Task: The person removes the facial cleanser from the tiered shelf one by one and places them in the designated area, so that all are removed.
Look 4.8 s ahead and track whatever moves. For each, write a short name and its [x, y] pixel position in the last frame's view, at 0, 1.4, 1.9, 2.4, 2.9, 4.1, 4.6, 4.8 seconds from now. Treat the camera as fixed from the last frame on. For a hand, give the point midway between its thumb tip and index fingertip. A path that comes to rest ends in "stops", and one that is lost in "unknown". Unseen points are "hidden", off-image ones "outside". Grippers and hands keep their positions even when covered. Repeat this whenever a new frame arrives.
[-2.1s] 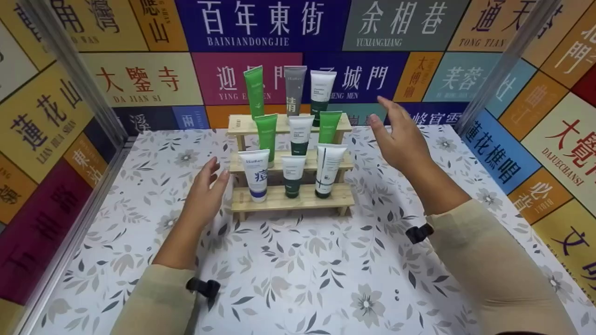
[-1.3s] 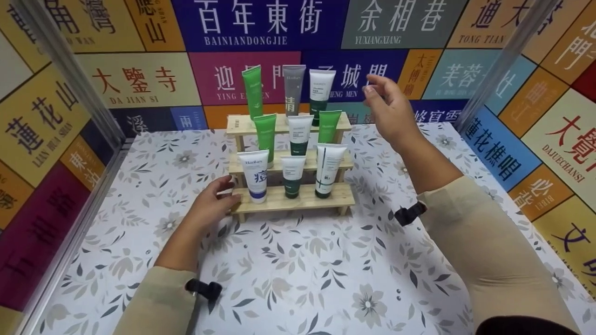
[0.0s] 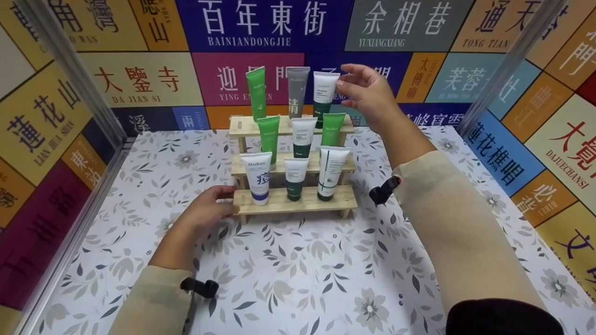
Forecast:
white and dark green cleanser tube: [323, 97] [373, 102] [385, 129] [393, 145] [387, 158] [378, 175] stops
right hand: [345, 73] [392, 82] [404, 110] [411, 126] [404, 137] [390, 154] [386, 157] [386, 159]

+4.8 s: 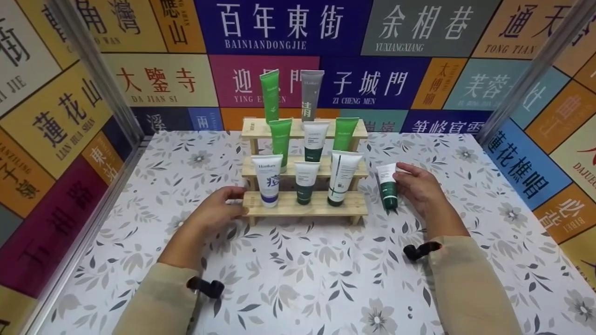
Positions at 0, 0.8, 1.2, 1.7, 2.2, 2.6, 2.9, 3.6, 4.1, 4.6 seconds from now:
right hand: [400, 166] [400, 169] [401, 169] [402, 169] [403, 166] [400, 160] [397, 151] [387, 121] [373, 95] [346, 79]

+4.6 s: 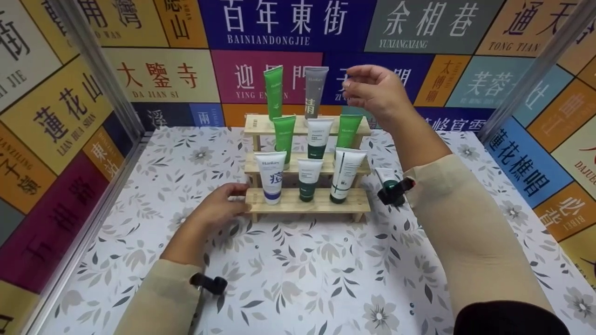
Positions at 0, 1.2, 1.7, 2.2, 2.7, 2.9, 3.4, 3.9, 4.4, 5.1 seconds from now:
gray cleanser tube: [315, 92] [314, 91] [323, 89] [357, 87] [391, 100] [400, 111] [415, 147] [415, 168] [411, 178] [405, 181]
right hand: [350, 76] [326, 78] [336, 73] [371, 69] [407, 80] [417, 90] [432, 125] [430, 145] [422, 155] [414, 158]

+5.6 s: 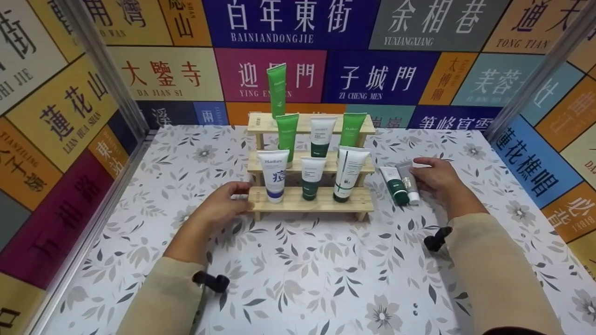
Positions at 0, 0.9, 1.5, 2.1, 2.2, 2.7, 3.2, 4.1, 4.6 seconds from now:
right hand: [416, 160] [421, 163] [421, 163] [424, 154] [424, 152] [420, 143] [418, 131] [390, 119] [358, 113]

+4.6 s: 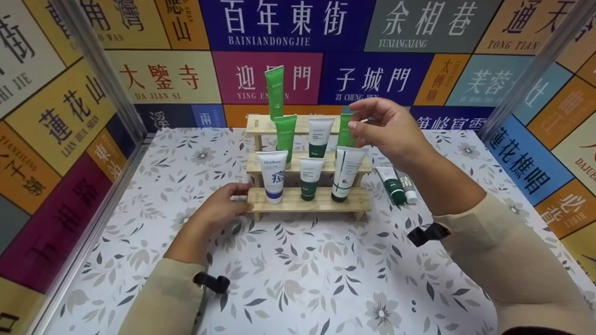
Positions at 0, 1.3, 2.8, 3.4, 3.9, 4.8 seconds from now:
bright green cleanser tube: [276, 92] [276, 92] [286, 87] [344, 78] [385, 91] [423, 135]
right hand: [355, 114] [300, 68] [296, 64] [358, 54] [400, 69] [441, 113]

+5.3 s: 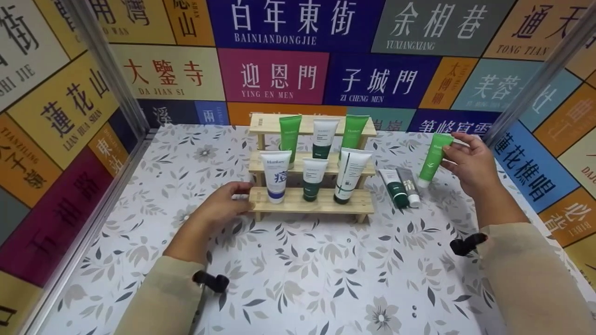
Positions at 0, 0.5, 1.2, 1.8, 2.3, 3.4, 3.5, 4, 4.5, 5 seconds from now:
bright green cleanser tube: [434, 159] [429, 174] [423, 181] [421, 185] [422, 187] [422, 187] [422, 187] hidden hidden hidden
right hand: [452, 137] [442, 149] [433, 157] [432, 163] [433, 167] [432, 146] [429, 143] [407, 135] [394, 128] [381, 122]

